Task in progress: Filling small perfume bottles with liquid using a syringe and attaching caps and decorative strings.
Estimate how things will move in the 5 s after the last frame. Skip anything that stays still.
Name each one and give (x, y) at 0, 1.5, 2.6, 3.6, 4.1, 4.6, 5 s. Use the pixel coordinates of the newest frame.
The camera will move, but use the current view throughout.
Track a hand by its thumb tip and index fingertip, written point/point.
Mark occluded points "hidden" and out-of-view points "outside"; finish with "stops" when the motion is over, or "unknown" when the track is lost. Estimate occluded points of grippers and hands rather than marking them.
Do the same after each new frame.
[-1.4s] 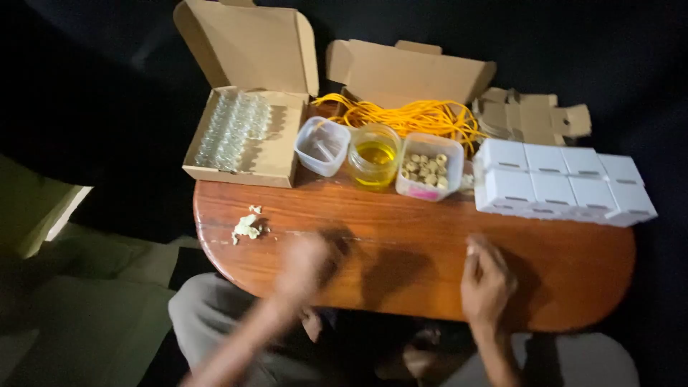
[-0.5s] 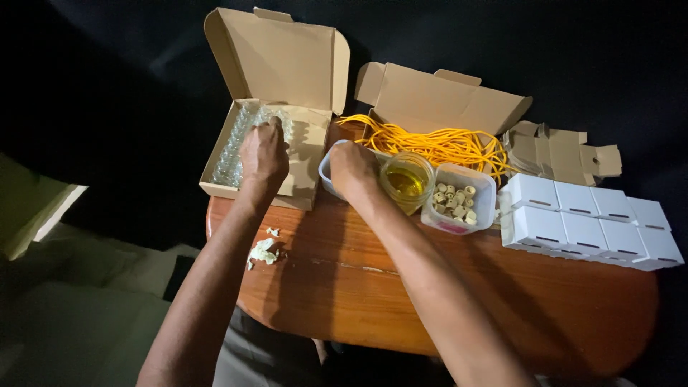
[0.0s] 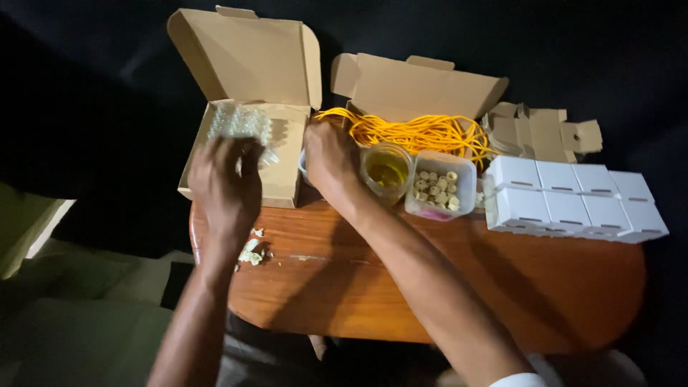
small clear glass bottle: (269, 157) (302, 255) hidden (346, 241) (350, 238) (356, 245) (333, 248)
crumpled off-white wad: (252, 254) (252, 254) (281, 251) (343, 250) (375, 250) (377, 242) (369, 246)
left hand: (263, 145)/(259, 146) (308, 254)/(308, 246) (264, 227)/(265, 238) (349, 240)/(339, 239) (356, 247)/(350, 265) (363, 242)/(355, 234) (349, 234)/(343, 234)
right hand: (316, 145)/(310, 146) (313, 158)/(296, 135) (322, 259)/(311, 236) (379, 271)/(365, 271) (374, 251)/(371, 255) (378, 247)/(373, 240) (375, 255)/(368, 255)

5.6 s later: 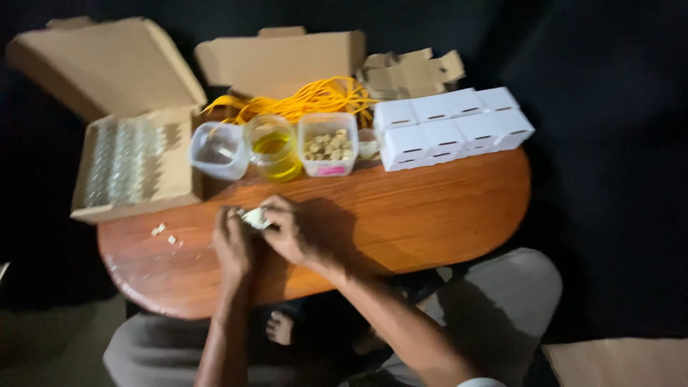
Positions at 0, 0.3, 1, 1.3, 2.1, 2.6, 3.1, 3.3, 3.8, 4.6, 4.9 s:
small clear glass bottle: (242, 214) (244, 215) (250, 216) (263, 205) (267, 194) (266, 195) (267, 196) (274, 191) (279, 196) stops
crumpled off-white wad: (256, 218) (252, 216) (236, 213) (242, 211) (238, 211) (243, 208) (245, 213) (249, 213) (268, 224) hidden hidden
left hand: (234, 212)/(245, 211) (238, 208)/(246, 204) (234, 206)/(237, 205) (242, 209)/(249, 209) (244, 208)/(245, 207) (255, 209)/(251, 207) (253, 212)/(254, 210) (256, 213)/(256, 213) (279, 228)/(273, 226) (198, 187)/(196, 182) (226, 146)/(227, 141)
right hand: (251, 230)/(251, 228) (255, 222)/(255, 218) (251, 211)/(245, 195) (263, 203)/(259, 195) (270, 199)/(274, 187) (263, 204)/(267, 191) (267, 201)/(274, 189) (274, 195)/(281, 186) (278, 200)/(275, 187) (307, 210)/(293, 180) (307, 188)/(299, 191)

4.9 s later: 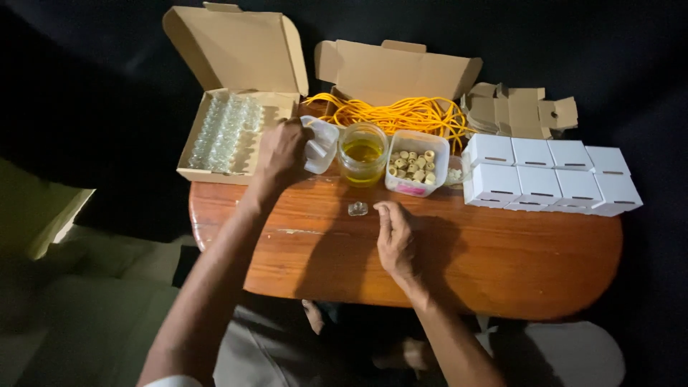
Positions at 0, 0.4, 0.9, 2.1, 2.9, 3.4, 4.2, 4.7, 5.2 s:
plastic syringe: (317, 148) (321, 156) (317, 117) (351, 108) (356, 123) (355, 124) (358, 113) (358, 112) (355, 95)
left hand: (312, 145)/(314, 140) (312, 150)/(313, 146) (323, 132)/(319, 122) (360, 139)/(355, 134) (353, 160)/(354, 144) (355, 157)/(350, 144) (353, 157)/(351, 147) (352, 156)/(350, 147) (355, 146)/(357, 137)
right hand: (383, 207)/(373, 207) (382, 212)/(374, 200) (389, 200)/(384, 188) (360, 131)/(362, 129) (366, 145)/(368, 140) (364, 145)/(368, 141) (365, 127)/(369, 127) (368, 118)/(369, 118) (361, 129)/(358, 92)

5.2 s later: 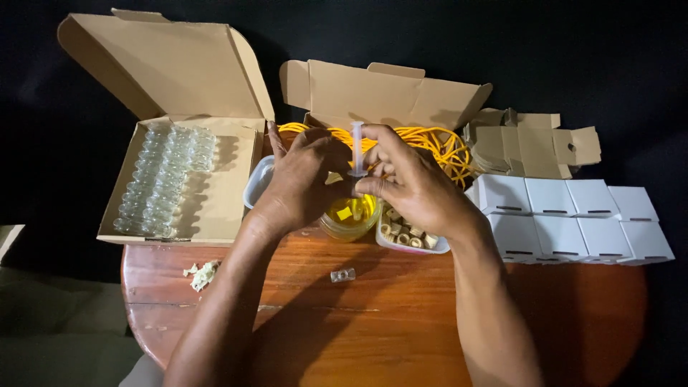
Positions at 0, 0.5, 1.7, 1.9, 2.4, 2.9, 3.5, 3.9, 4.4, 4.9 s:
small clear glass bottle: (343, 275) (343, 275) (393, 313) (399, 315) (394, 306) (395, 305) (392, 305) stops
plastic syringe: (357, 163) (367, 163) (458, 283) (458, 282) (462, 294) (459, 295) (454, 295) (451, 293) (439, 295) (439, 289)
left hand: (349, 191)/(351, 178) (333, 206)/(326, 172) (400, 327)/(397, 309) (400, 328)/(404, 306) (399, 317)/(395, 298) (397, 315)/(395, 296) (397, 313)/(396, 297) (397, 316)/(395, 298) stops
right hand: (360, 185)/(355, 133) (363, 175)/(359, 148) (463, 283)/(477, 268) (457, 285)/(508, 262) (461, 298)/(531, 287) (455, 298)/(526, 286) (452, 297)/(524, 284) (449, 295)/(519, 279) (437, 294)/(493, 266) (433, 288)/(496, 262)

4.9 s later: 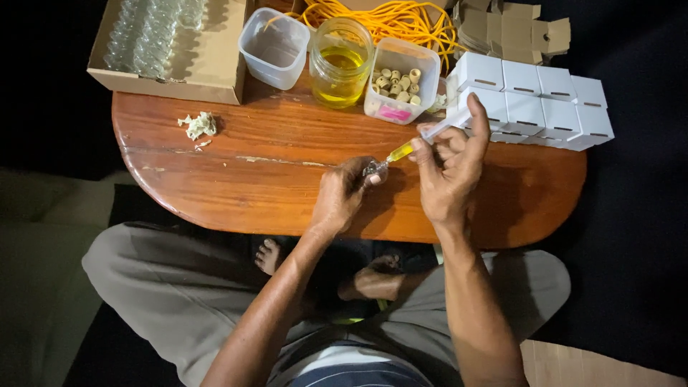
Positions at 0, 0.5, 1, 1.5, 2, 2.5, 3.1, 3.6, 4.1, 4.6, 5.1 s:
plastic syringe: (425, 138) (419, 137) (414, 136) (410, 134) stops
right hand: (419, 140)/(478, 102) (413, 141)/(469, 100) (410, 138)/(456, 92) (403, 136)/(445, 88) (404, 137)/(446, 92) (404, 136)/(447, 90) (405, 137)/(442, 91) (404, 138)/(441, 94) stops

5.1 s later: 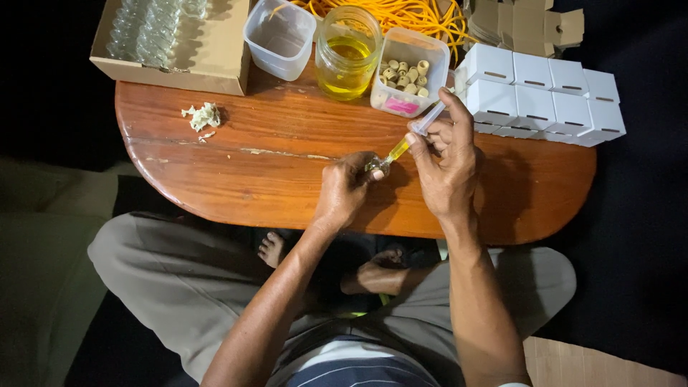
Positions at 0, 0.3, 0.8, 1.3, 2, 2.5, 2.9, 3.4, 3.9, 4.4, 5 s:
right hand: (413, 133)/(448, 91) (412, 134)/(445, 93) (412, 134)/(441, 93) (412, 134)/(440, 95) (413, 135)/(439, 97) (413, 135)/(437, 98) (413, 135)/(437, 98) (412, 136)/(436, 99) (412, 135)/(433, 101) stops

